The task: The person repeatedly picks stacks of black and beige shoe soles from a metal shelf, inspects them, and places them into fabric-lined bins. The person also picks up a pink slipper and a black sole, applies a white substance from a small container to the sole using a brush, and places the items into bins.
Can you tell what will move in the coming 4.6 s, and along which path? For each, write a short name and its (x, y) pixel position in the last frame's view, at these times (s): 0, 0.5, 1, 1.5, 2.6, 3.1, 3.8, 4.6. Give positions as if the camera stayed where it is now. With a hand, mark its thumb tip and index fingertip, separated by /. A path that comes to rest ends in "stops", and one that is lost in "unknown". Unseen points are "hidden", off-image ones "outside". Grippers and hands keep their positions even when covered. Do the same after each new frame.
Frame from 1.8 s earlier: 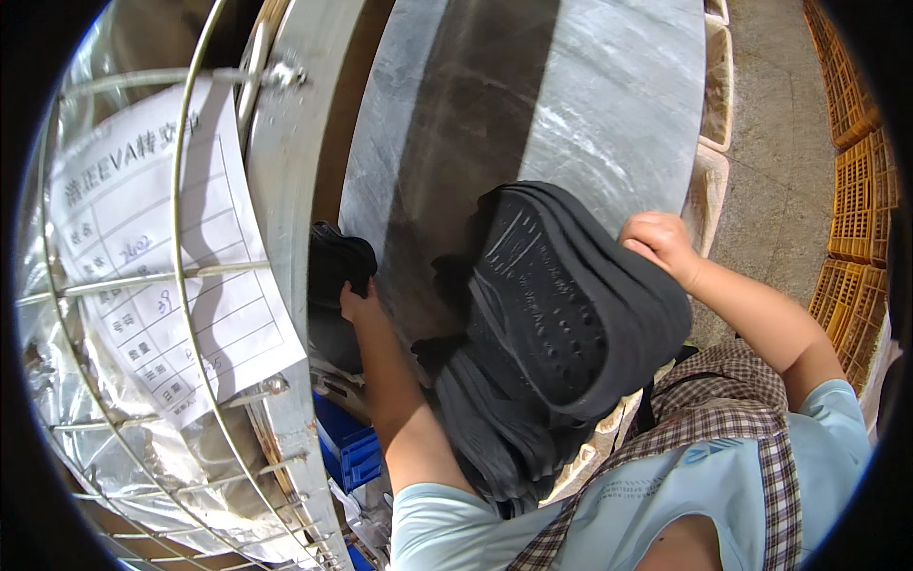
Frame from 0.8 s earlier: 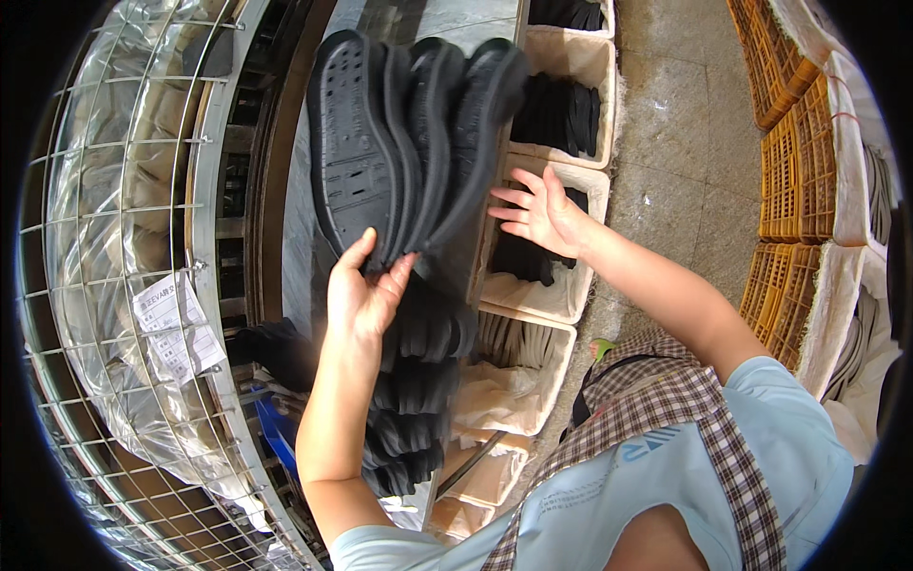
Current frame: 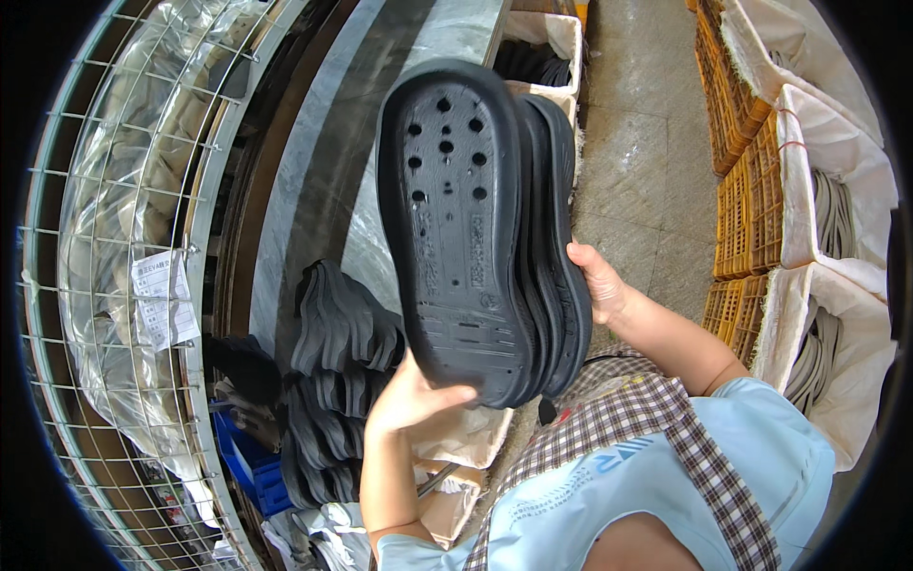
stack of black shoe soles: (478, 236) (483, 276) (490, 308) (482, 326) (469, 300) (481, 272) (522, 335) (515, 321)
left hand: (475, 397)/(452, 327) (424, 325)/(439, 289) (425, 321)/(457, 295) (427, 330)/(457, 308) (460, 353)/(453, 308) (459, 320)/(439, 293) (490, 374)/(483, 346) (496, 365)/(503, 333)
right hand: (567, 246)/(529, 225) (559, 276)/(545, 224) (537, 269)/(543, 231) (533, 275)/(532, 241) (562, 313)/(546, 234) (567, 312)/(553, 216) (599, 273)/(574, 253) (617, 269)/(561, 242)

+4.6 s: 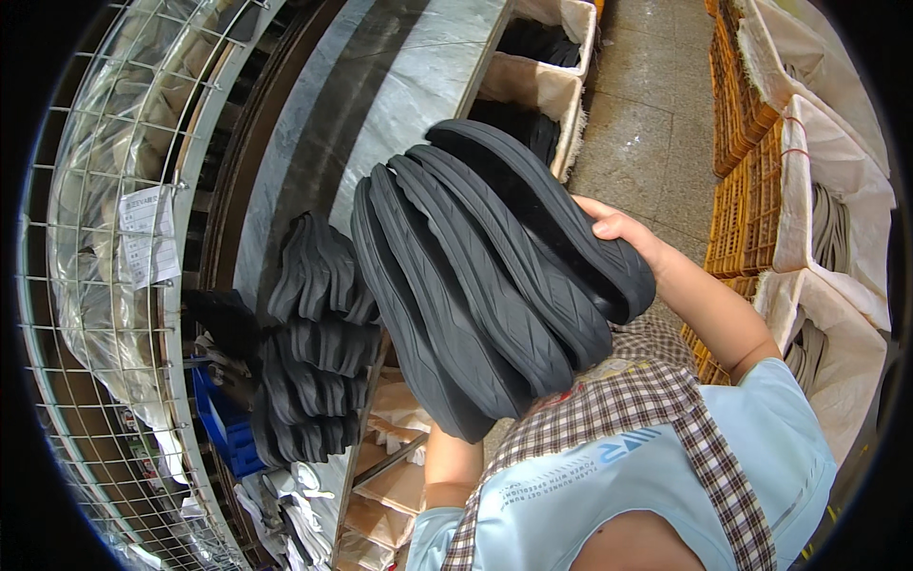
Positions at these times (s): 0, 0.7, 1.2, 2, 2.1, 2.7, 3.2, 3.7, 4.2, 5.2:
stack of black shoe soles: (492, 271) (598, 276) (614, 327) (455, 220) (454, 221) (452, 204) stops
stack of black shoe soles: (304, 438) (304, 438) (304, 438) (304, 438) (304, 438) (304, 438) (304, 438) (304, 438) (354, 498) (444, 399)
left hand: (472, 325)/(482, 295) (553, 270)/(483, 228) (539, 368)/(543, 344) (435, 256)/(419, 239) (436, 256)/(421, 238) (521, 340)/(523, 318) (406, 500)/(399, 503) (271, 434)/(286, 422) (351, 496)/(360, 478) (428, 397)/(439, 373)
right hand: (602, 231)/(548, 203) (603, 242)/(579, 246) (590, 332)/(578, 348) (586, 309)/(587, 308) (586, 310)/(586, 310) (566, 319)/(568, 316) (508, 393)/(500, 382) (370, 444)/(375, 429) (384, 459)/(392, 454) (494, 404)/(482, 366)

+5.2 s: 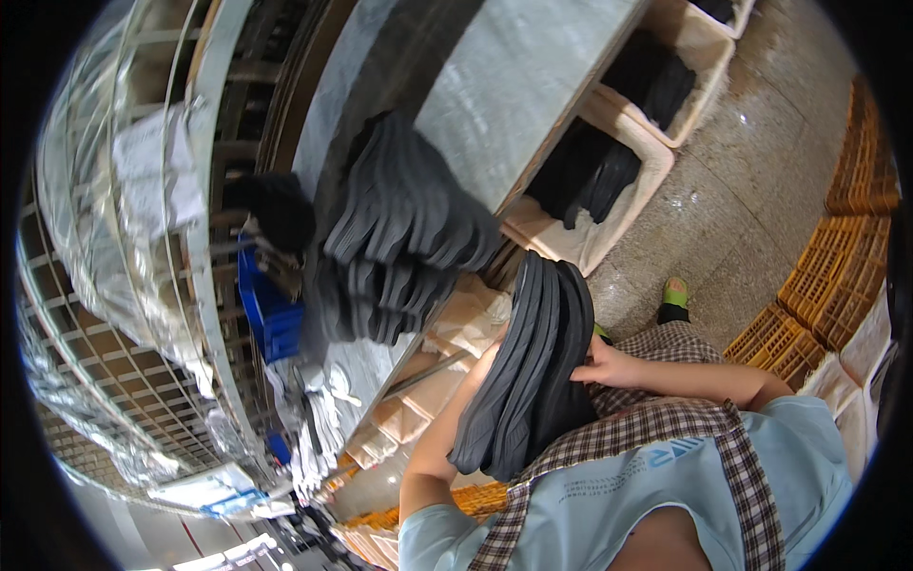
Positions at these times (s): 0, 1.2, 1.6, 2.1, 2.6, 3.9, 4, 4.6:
stack of black shoe soles: (528, 368) (522, 155) (480, 124) (479, 127) (473, 133) (489, 131) stops
left hand: (503, 346)/(519, 316) (524, 139)/(490, 129) (491, 108)/(477, 84) (490, 112)/(482, 87) (490, 113)/(491, 86) (513, 121)/(492, 103) (524, 125)/(504, 109) (591, 325)/(590, 310)
right hand: (568, 372)/(566, 322) (617, 187)/(628, 175) (618, 190)/(621, 182) (623, 195)/(625, 187) (620, 195)/(622, 186) (622, 194)/(625, 184) (622, 194)/(625, 183) (621, 252)/(624, 264)

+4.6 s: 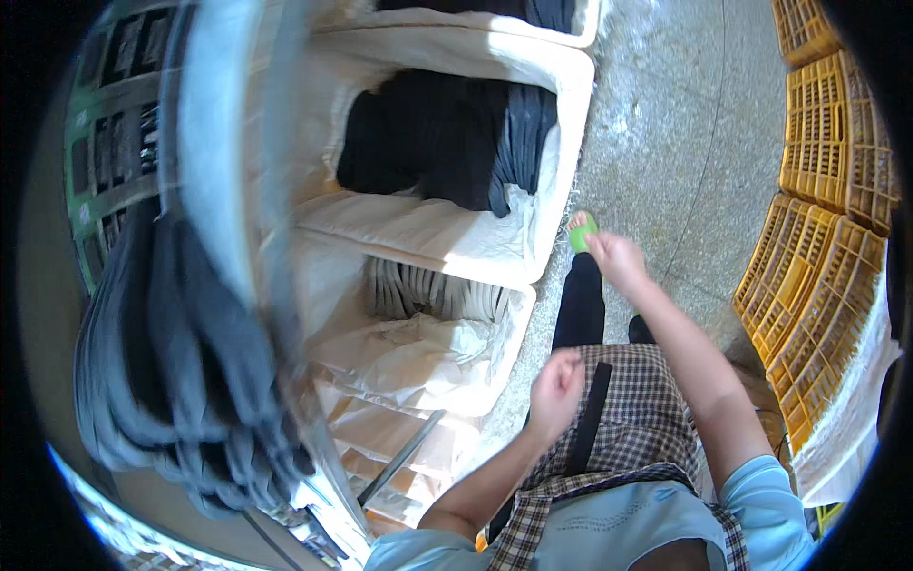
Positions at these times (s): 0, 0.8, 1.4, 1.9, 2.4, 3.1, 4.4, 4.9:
stack of black shoe soles: hidden (201, 359) (213, 333) (202, 333) (279, 498) outside (385, 569) (396, 565)
left hand: (580, 368)/(572, 348) (213, 389)/(219, 377) (204, 342)/(219, 338) (203, 336)/(216, 344) (325, 514)/(327, 507) outside/(371, 564) (356, 548)/(368, 544) (353, 542)/(371, 537)
right hand: (585, 238)/(596, 250) (568, 423)/(575, 412) (550, 440)/(557, 427) (585, 455)/(595, 442) (400, 501)/(404, 474) outside/(384, 534) outside/(394, 564) outside/(392, 563)

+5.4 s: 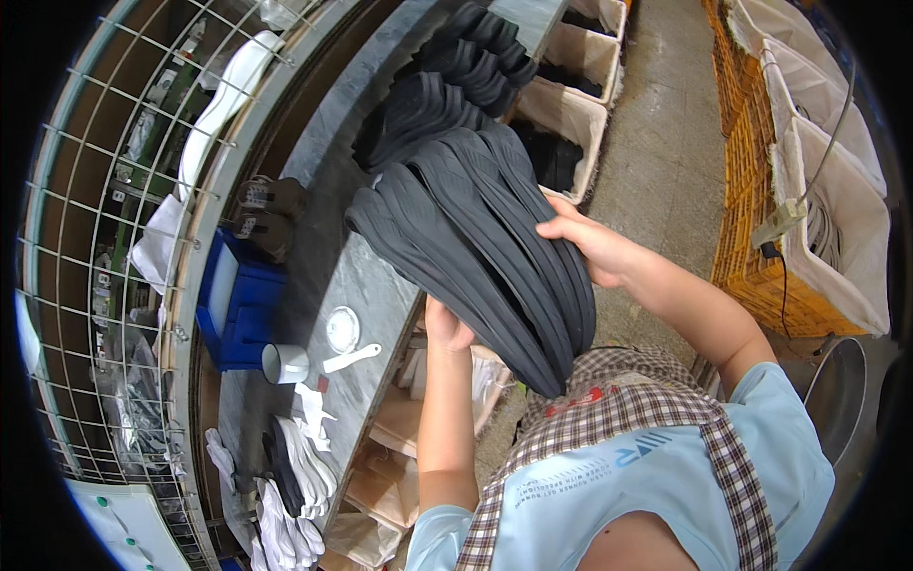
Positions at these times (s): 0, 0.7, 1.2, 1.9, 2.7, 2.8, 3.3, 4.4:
stack of black shoe soles: (485, 250) (469, 235) (465, 229) (501, 303) (501, 323) (500, 322) (474, 326) (402, 202)
left hand: (444, 276)/(466, 255) (422, 254)/(438, 228) (415, 266)/(426, 238) (462, 341)/(479, 313) (428, 341)/(446, 315) (429, 346)/(446, 320) (436, 405)/(452, 378) (354, 211)/(378, 204)
right hand: (537, 224)/(531, 201) (542, 301)/(555, 194) (546, 301)/(565, 188) (552, 271)/(529, 232) (572, 300)/(531, 266) (570, 302)/(529, 266) (549, 304)/(507, 262) (505, 182)/(507, 196)

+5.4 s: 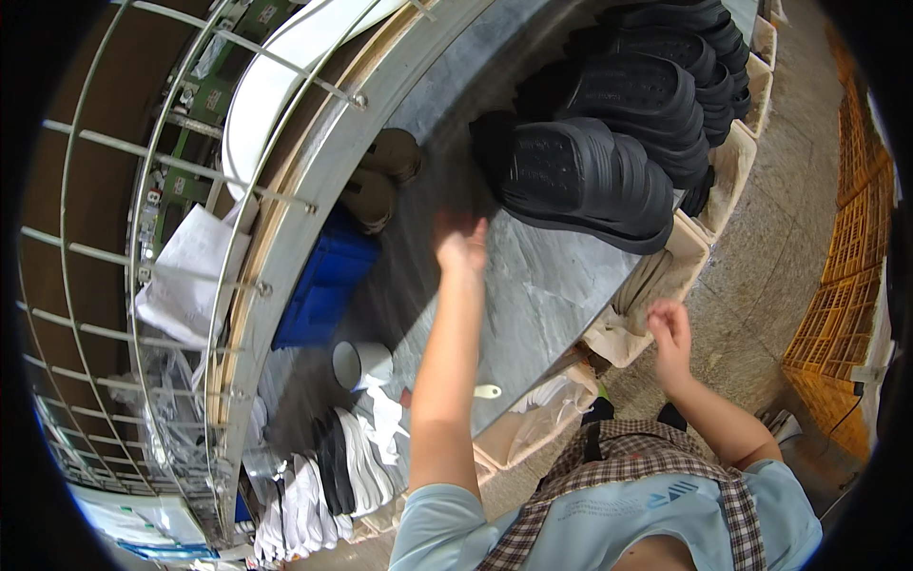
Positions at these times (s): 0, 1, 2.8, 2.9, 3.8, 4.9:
stack of beige shoe soles: (391, 154) (463, 307) (596, 430) (594, 426) (528, 303) (527, 261)
left hand: (438, 210)/(446, 207) (454, 412)/(475, 391) (568, 432)/(581, 406) (568, 435)/(591, 412) (493, 289)/(524, 282) (359, 200)/(365, 202)
right hand: (651, 322)/(656, 313) (567, 373)/(565, 307) (661, 456)/(635, 409) (661, 449)/(633, 405) (622, 327)/(599, 321) (620, 383)/(617, 382)

